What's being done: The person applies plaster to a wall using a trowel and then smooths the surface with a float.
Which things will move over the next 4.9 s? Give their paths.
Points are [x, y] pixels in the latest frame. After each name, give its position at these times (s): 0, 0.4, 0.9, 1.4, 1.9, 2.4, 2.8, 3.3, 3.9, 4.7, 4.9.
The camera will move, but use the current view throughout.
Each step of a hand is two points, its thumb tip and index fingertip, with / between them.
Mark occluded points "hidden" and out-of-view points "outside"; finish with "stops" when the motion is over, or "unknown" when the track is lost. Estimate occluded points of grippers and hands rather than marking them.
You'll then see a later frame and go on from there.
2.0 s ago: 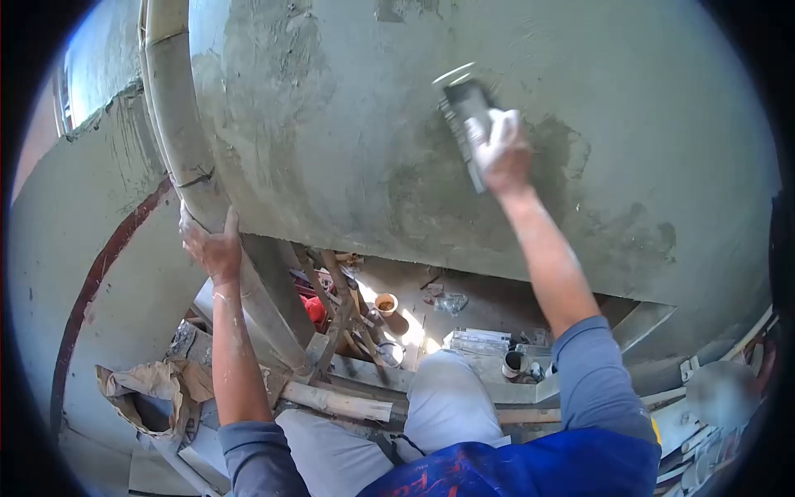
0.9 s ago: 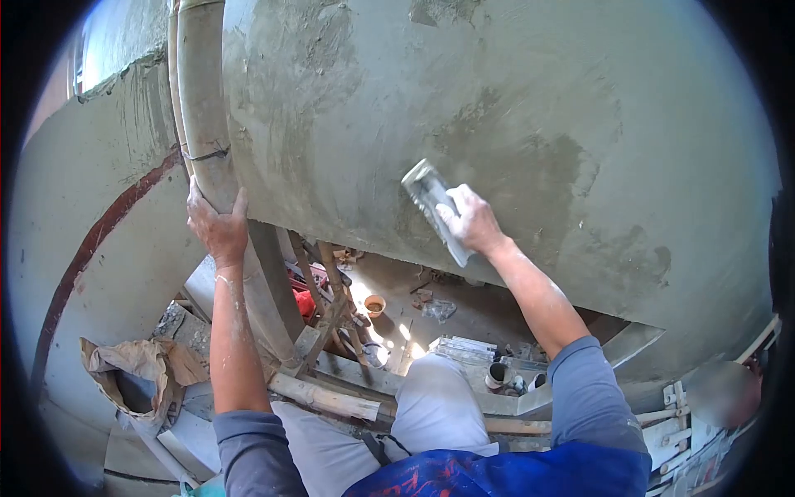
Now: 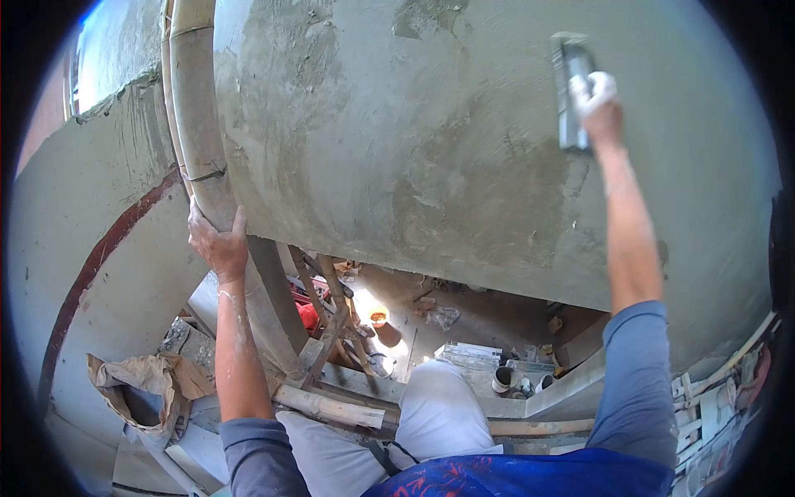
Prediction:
rectangular metal plastering trowel: [575, 93] [534, 143] [555, 197] [605, 149] [553, 199] [495, 259] [466, 211] [554, 267] [402, 248] [370, 238] [526, 254]
right hand: [574, 77]/[588, 80] [533, 147]/[540, 141] [553, 199]/[561, 192] [607, 142]/[616, 147] [551, 203]/[563, 205] [492, 264]/[497, 259] [458, 219]/[467, 218] [551, 269]/[560, 269] [391, 255]/[391, 252] [356, 242]/[355, 235] [521, 256]/[531, 257]

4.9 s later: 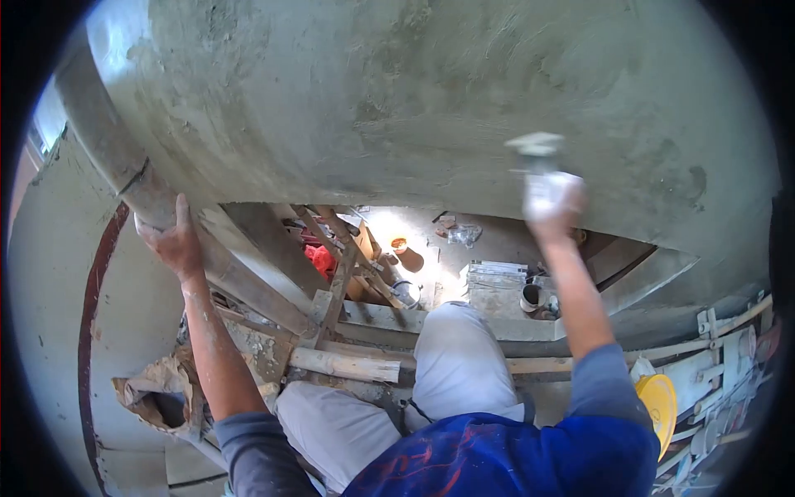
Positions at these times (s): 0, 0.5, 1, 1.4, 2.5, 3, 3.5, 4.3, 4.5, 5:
rectangular metal plastering trowel: [540, 176] [549, 177] [288, 168] [367, 182] [324, 197] [369, 204] [359, 160] [368, 189] [296, 212] [454, 27]
right hand: [534, 179]/[547, 180] [554, 173]/[561, 167] [287, 164]/[298, 149] [361, 186]/[376, 181] [324, 200]/[332, 190] [369, 211]/[380, 201] [351, 171]/[364, 166] [370, 196]/[379, 191] [297, 216]/[306, 201] [448, 35]/[456, 12]

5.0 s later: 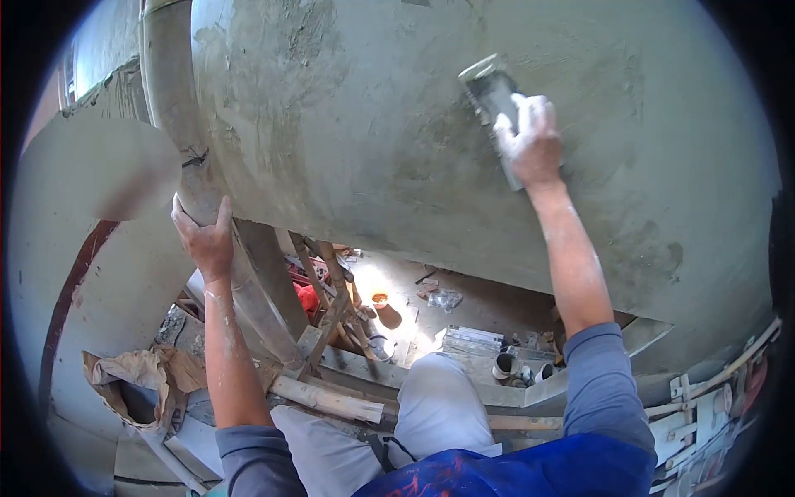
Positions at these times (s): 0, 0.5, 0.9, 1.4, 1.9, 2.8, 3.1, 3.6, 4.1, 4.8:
rectangular metal plastering trowel: [504, 121] [633, 64] [405, 215] [473, 127] [421, 109] [522, 171] [512, 145] [538, 211] [594, 173] [489, 138]
right hand: [498, 125]/[509, 108] [628, 51]/[641, 49] [397, 210]/[398, 196] [471, 131]/[473, 118] [417, 114]/[416, 94] [519, 176]/[524, 164] [518, 152]/[524, 138] [534, 219]/[536, 203] [599, 183]/[600, 169] [484, 142]/[487, 129]

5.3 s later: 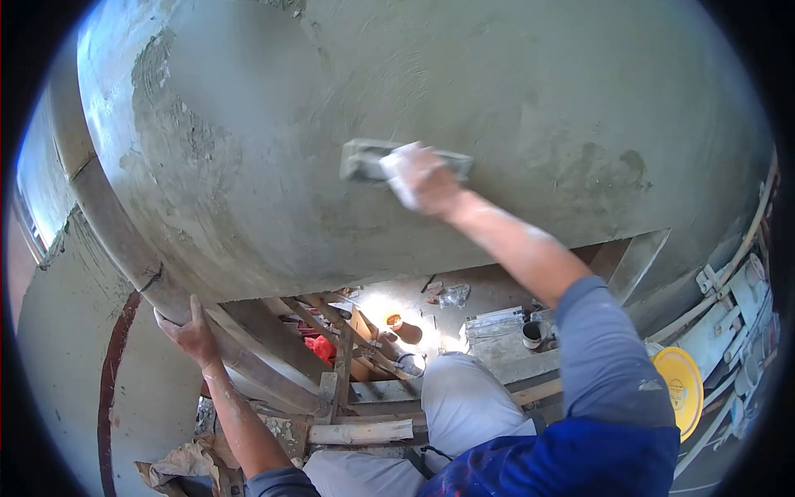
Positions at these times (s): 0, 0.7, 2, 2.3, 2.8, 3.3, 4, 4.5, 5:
rectangular metal plastering trowel: [405, 164] [590, 137] [614, 171] [619, 158] [634, 210] [580, 230] [606, 242] [605, 228] [581, 232]
right hand: [398, 169]/[397, 156] [598, 128]/[604, 134] [629, 162]/[635, 164] [626, 149]/[633, 150] [642, 201]/[641, 207] [590, 225]/[597, 227] [616, 235]/[617, 242] [612, 223]/[618, 226] [584, 226]/[590, 228]

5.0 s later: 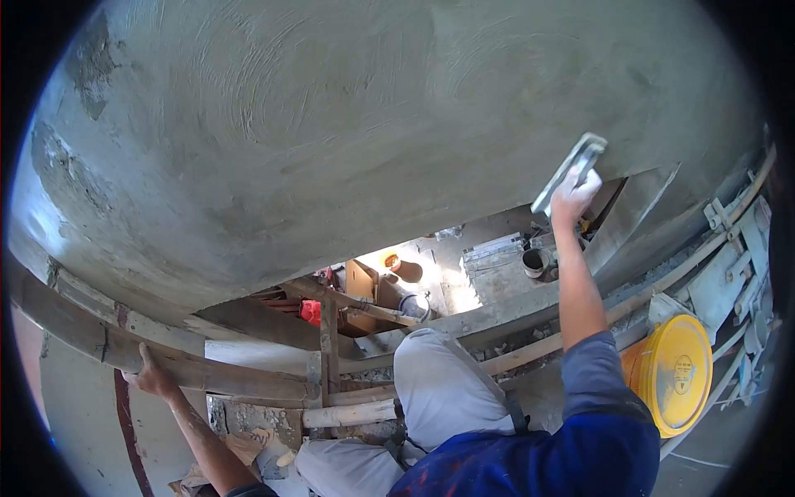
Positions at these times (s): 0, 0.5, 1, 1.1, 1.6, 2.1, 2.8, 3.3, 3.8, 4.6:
rectangular metal plastering trowel: [569, 175] [593, 119] [613, 139] [590, 136] [393, 236] [450, 91] [410, 247] [521, 194] [253, 301] [281, 258]
right hand: [572, 168]/[580, 169] [603, 104]/[608, 115] [621, 128]/[625, 133] [599, 126]/[609, 130] [395, 240]/[401, 235] [458, 99]/[455, 73] [414, 259]/[400, 247] [520, 188]/[533, 181] [255, 305]/[253, 291] [282, 271]/[271, 262]

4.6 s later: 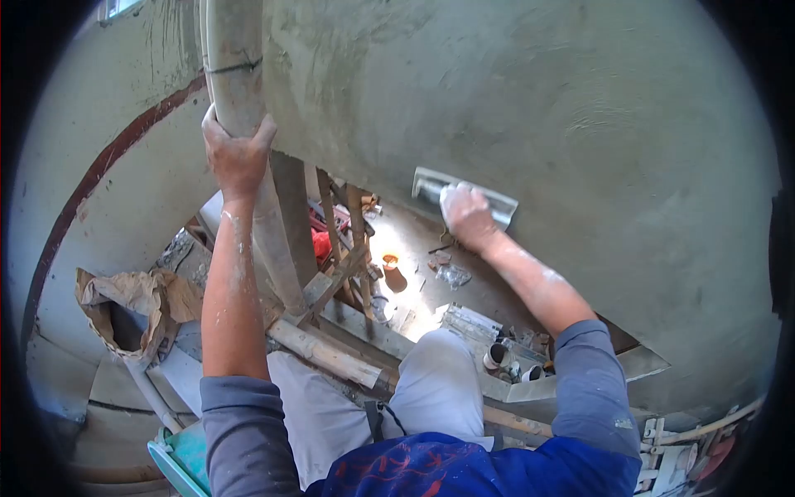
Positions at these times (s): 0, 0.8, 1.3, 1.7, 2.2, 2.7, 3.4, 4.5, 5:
rectangular metal plastering trowel: [463, 199] [481, 213] outside outside outside outside outside outside outside
right hand: [452, 207]/[451, 193] [486, 210]/[487, 195] outside unknown

